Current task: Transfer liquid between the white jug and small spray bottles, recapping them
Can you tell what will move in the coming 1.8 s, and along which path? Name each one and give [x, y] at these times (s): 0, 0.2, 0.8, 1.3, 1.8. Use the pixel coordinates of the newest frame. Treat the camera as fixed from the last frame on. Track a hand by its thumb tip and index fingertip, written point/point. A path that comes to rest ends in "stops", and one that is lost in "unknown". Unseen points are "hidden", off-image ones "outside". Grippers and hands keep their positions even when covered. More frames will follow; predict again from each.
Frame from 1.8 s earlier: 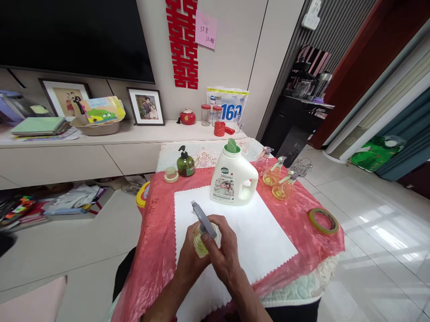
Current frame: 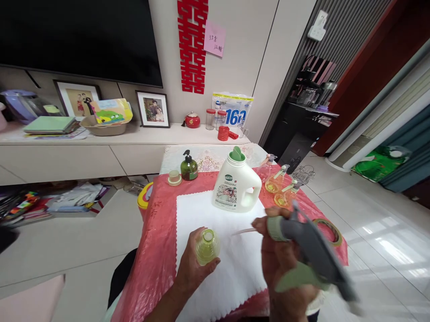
small yellow-green spray bottle: [207, 248] [207, 247] [198, 223] stops
gray trigger spray head: [310, 250] [291, 232] [239, 246] stops
left hand: [216, 256]/[204, 230] [216, 256]/[203, 230] [208, 230]/[195, 210] [207, 227]/[193, 209] [208, 226]/[193, 208]
right hand: [283, 239]/[272, 213] [282, 228]/[274, 209] [251, 242]/[243, 234] [258, 195]/[258, 187] [247, 187]/[250, 191]

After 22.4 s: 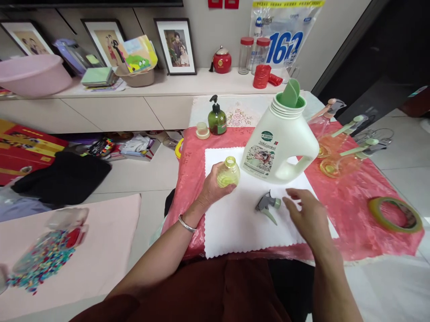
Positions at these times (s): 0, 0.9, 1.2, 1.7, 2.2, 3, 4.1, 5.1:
gray trigger spray head: [267, 204] [330, 131] [271, 141] [243, 162] [242, 163] [237, 163] [229, 159] [232, 155]
left hand: [236, 185]/[224, 164] [240, 189]/[229, 166] [240, 189]/[228, 165] [241, 189]/[229, 166] [239, 188]/[228, 165] [240, 188]/[229, 166] [239, 187]/[233, 167] [239, 187]/[228, 166]
right hand: [287, 198]/[287, 191] [287, 135]/[306, 105] [250, 146]/[257, 130] [231, 166]/[231, 157] [231, 167]/[229, 159] [230, 168]/[231, 159] [230, 165]/[231, 163] [225, 166]/[228, 159]

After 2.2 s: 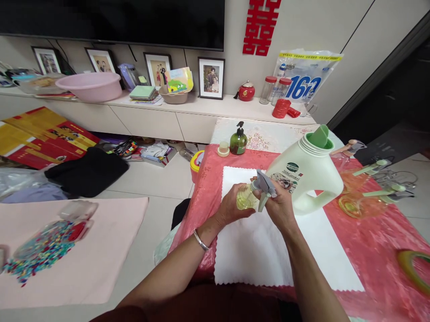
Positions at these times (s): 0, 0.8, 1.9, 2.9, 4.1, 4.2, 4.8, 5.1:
gray trigger spray head: [264, 187] [258, 185] [251, 181] [254, 178] [257, 176] stops

